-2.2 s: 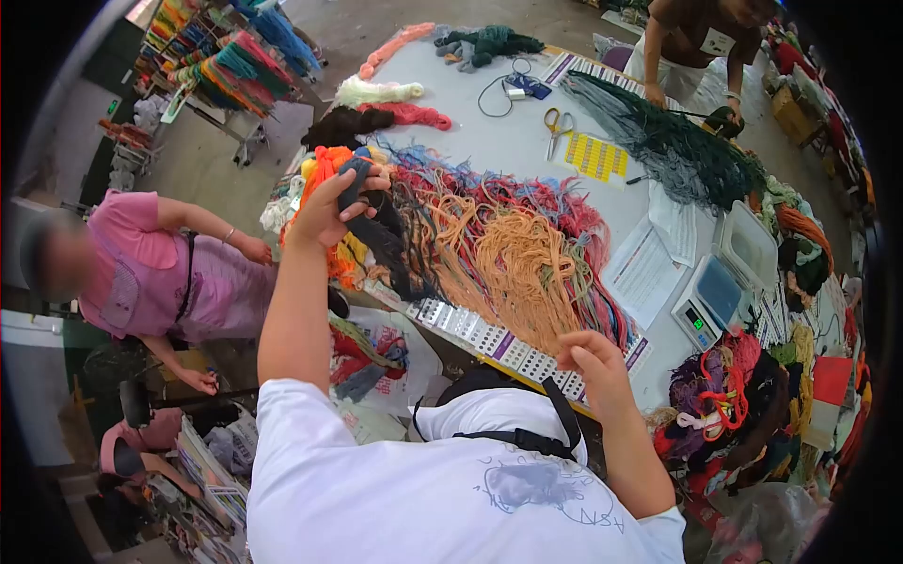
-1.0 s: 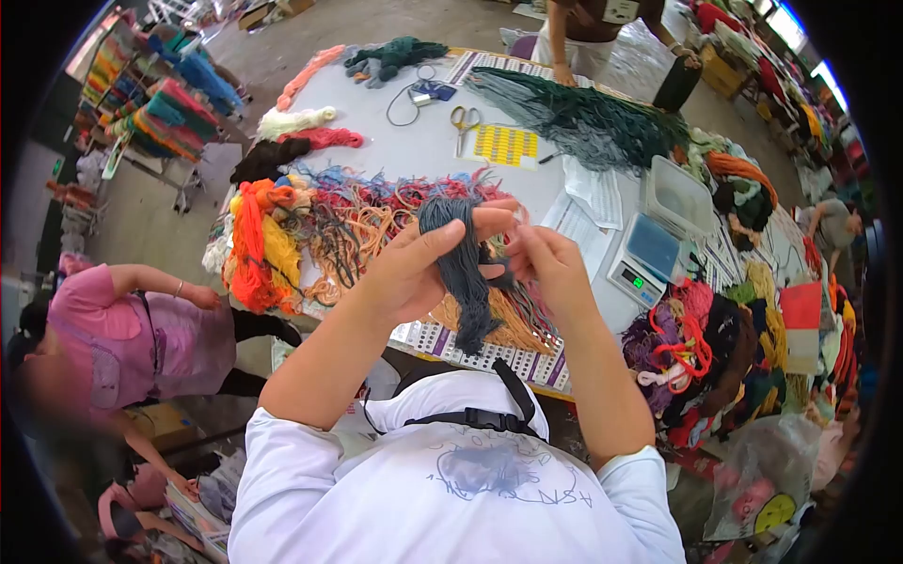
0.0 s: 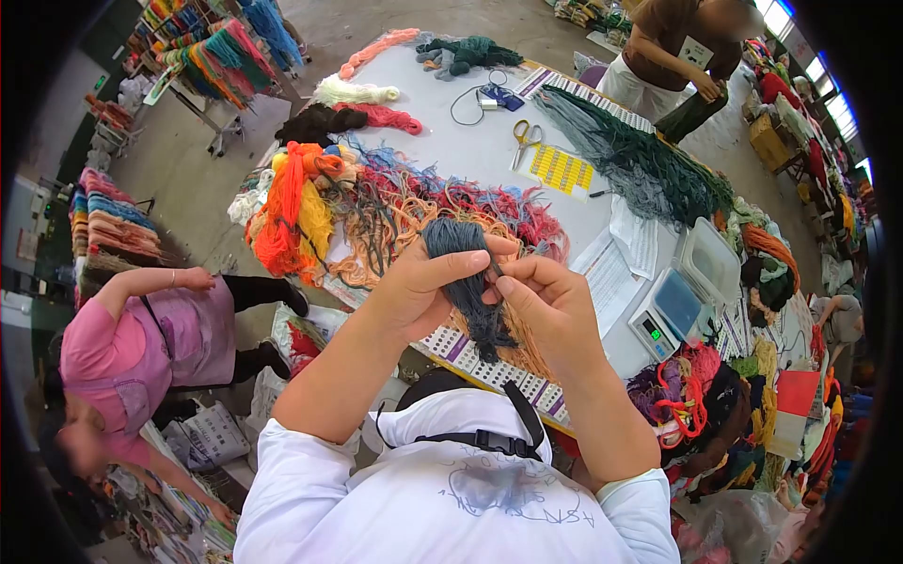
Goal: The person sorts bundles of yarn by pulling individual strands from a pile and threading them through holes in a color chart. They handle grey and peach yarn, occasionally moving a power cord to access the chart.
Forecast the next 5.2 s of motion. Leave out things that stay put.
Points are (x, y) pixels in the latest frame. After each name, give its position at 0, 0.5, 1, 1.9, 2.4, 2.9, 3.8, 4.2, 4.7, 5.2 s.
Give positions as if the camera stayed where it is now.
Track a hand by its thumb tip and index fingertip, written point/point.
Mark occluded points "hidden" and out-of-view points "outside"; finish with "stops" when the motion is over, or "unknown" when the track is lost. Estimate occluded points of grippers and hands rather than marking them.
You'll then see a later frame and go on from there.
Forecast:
grey yarn bundle: (460, 261) (458, 255) (442, 247) (208, 167) hidden hidden (298, 381) (368, 388) (341, 336) (390, 306)
grey yarn strand: hidden (499, 268) (570, 256) hidden hidden hidden hidden hidden (526, 364) (481, 330)
left hand: (481, 255)/(504, 244) (484, 256)/(503, 236) (420, 240)/(447, 255) (167, 121)/(180, 107) unknown
right hand: (504, 282)/(495, 275) (509, 284)/(497, 284) (641, 261)/(612, 249) (783, 456)/(783, 449) unknown

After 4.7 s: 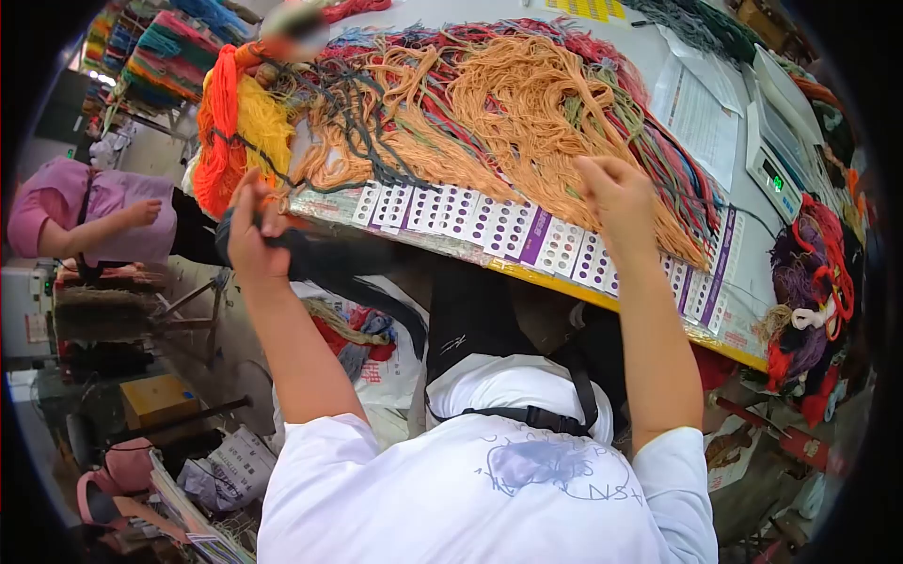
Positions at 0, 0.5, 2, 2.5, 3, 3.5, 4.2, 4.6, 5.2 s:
grey yarn bundle: (303, 254) (394, 193) (335, 157) (357, 150) (327, 150) (229, 81) (291, 209) (295, 207) (301, 188)
grey yarn strand: (691, 204) (569, 187) (542, 182) (542, 179) (424, 172) (339, 123) hidden hidden hidden
left hand: (261, 185)/(271, 168) (436, 199)/(445, 194) (354, 128)/(358, 135) (387, 145)/(400, 106) (350, 122)/(364, 113) (256, 24)/(263, 21) (326, 190)/(363, 165) (343, 190)/(364, 151) (342, 171)/(374, 140)
right hand: (581, 162)/(577, 171) (458, 191)/(463, 194) (475, 201)/(480, 192) (475, 182)/(477, 175) (477, 197)/(474, 181) (471, 195)/(470, 177) (369, 192)/(360, 207) (374, 196)/(367, 219) (378, 205)/(373, 208)

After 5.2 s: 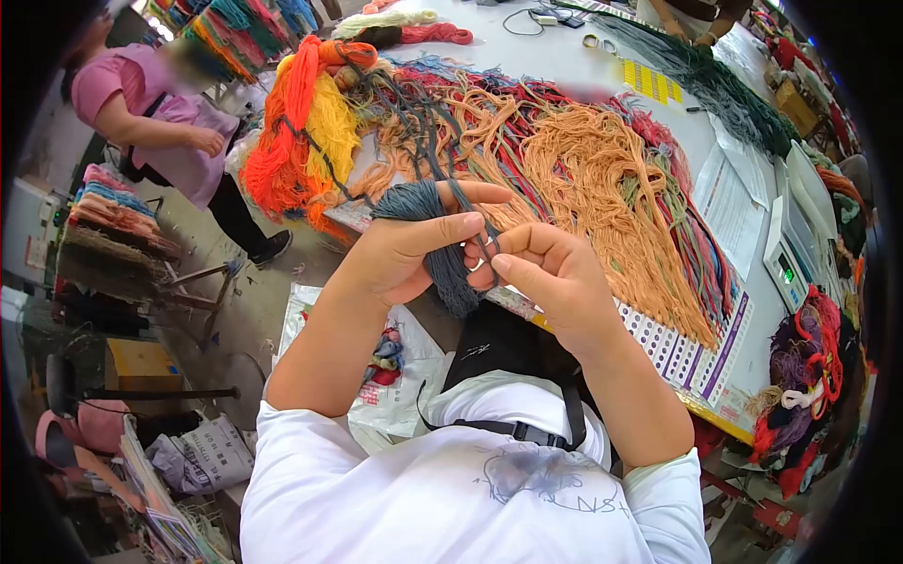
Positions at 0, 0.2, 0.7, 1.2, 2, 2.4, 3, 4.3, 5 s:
grey yarn bundle: (423, 219) (430, 213) (374, 242) (274, 257) (377, 239) (419, 248) (413, 228) (462, 221) (481, 206)
grey yarn strand: (484, 251) (490, 246) (638, 242) (499, 339) (698, 276) (660, 262) (634, 261) (655, 279) (658, 280)
left hand: (476, 217)/(499, 194) (484, 216)/(507, 190) (329, 185)/(325, 206) (193, 215)/(207, 188) (405, 224)/(421, 225) (464, 240)/(479, 239) (458, 226)/(466, 219) (494, 230)/(496, 234) (505, 221)/(508, 221)
right hand: (500, 258)/(488, 257) (504, 257)/(496, 252) (764, 236)/(751, 221) unknown

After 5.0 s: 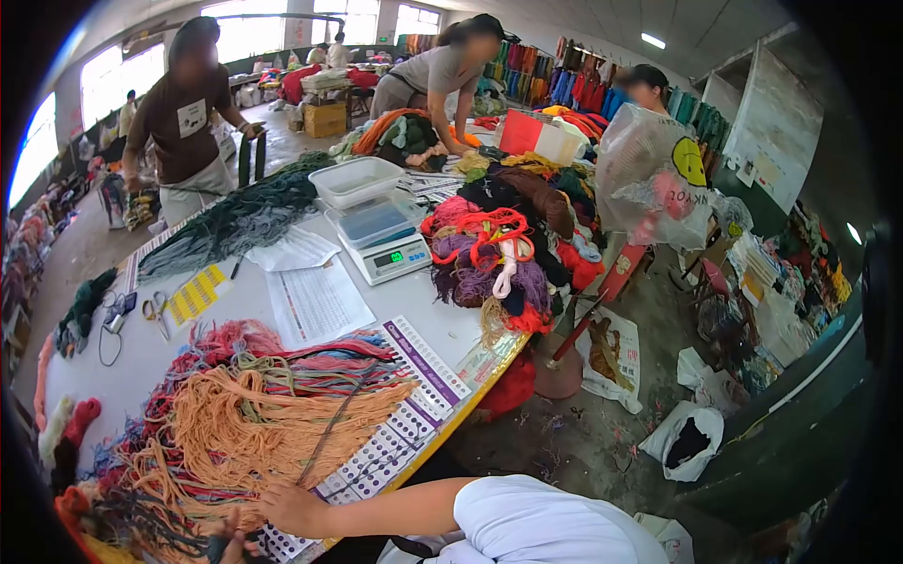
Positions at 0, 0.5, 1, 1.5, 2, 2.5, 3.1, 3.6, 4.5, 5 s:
grey yarn bundle: (219, 546) (174, 555) outside outside outside outside outside outside outside outside
grey yarn strand: (327, 430) (309, 477) hidden hidden hidden hidden hidden hidden (215, 551) hidden
white and purple color chart card: hidden hidden (213, 548) (192, 563) (212, 550) (233, 550) (220, 539) (277, 533) (281, 531) hidden
left hand: (236, 534)/(235, 534) (182, 536)/(187, 542) (82, 505)/(83, 503) (122, 540)/(118, 531) outside/(130, 560) (200, 551)/(219, 562) (197, 552)/(204, 558) (277, 540)/(283, 545) outside/(170, 557) (99, 527)/(102, 518)
right hand: (274, 518)/(269, 510) (287, 518)/(268, 507) (275, 504)/(258, 493) outside/(234, 554) (240, 553)/(228, 546) (262, 549)/(250, 546) (307, 548)/(278, 524) (299, 535)/(279, 524) (301, 540)/(293, 523) (300, 540)/(283, 513)

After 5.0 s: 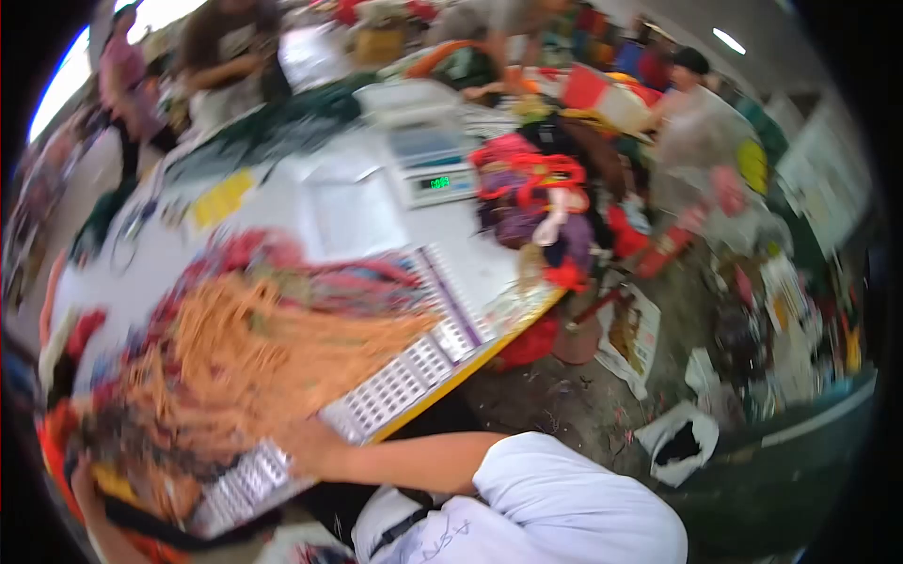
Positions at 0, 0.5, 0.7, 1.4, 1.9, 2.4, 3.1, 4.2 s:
grey yarn bundle: (120, 508) hidden hidden hidden (603, 38) (598, 65) (592, 76) (639, 53)
black power cord: hidden hidden hidden (646, 53) (646, 53) (634, 66) (646, 24) (709, 79)
left hand: (85, 446)/(89, 435) (141, 347)/(145, 338) (142, 288)/(150, 282) (532, 48)/(524, 60) (610, 16)/(603, 14) (610, 58)/(597, 53) (606, 76)/(593, 74) (667, 66)/(642, 38)
right hand: (289, 469)/(276, 438) (309, 436)/(301, 421) (371, 334)/(362, 328) (624, 158)/(618, 159) (630, 133)/(628, 132) (635, 69)/(631, 79) (683, 30)/(673, 24) unknown

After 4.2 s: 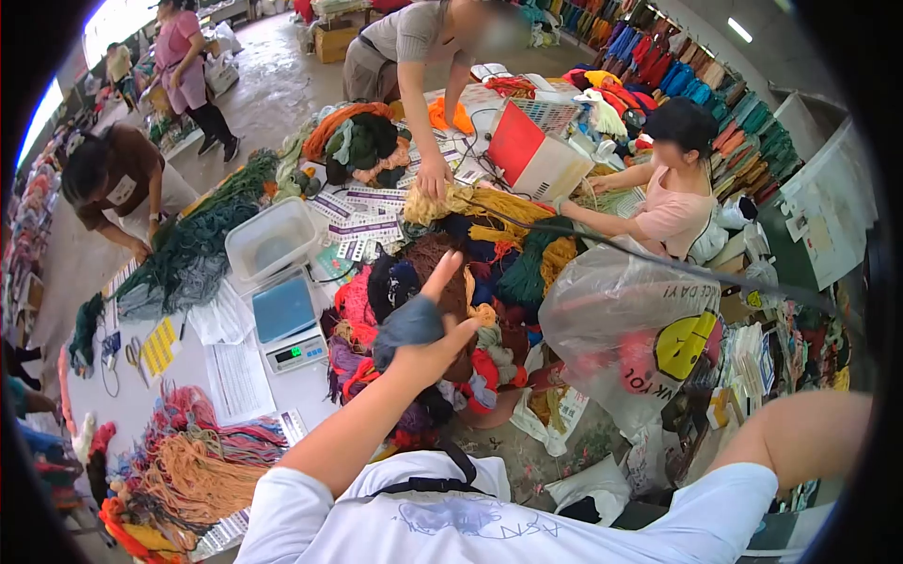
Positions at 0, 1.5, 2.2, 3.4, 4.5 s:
grey yarn bundle: (409, 327) (357, 357) (397, 326) (448, 437) (363, 405)
black power cord: (635, 254) (331, 439) (507, 310) (481, 471) hidden
left hand: (486, 317)/(457, 248) (298, 305)/(322, 308) (447, 364)/(438, 330) (471, 463)/(464, 467) (322, 394)/(333, 405)

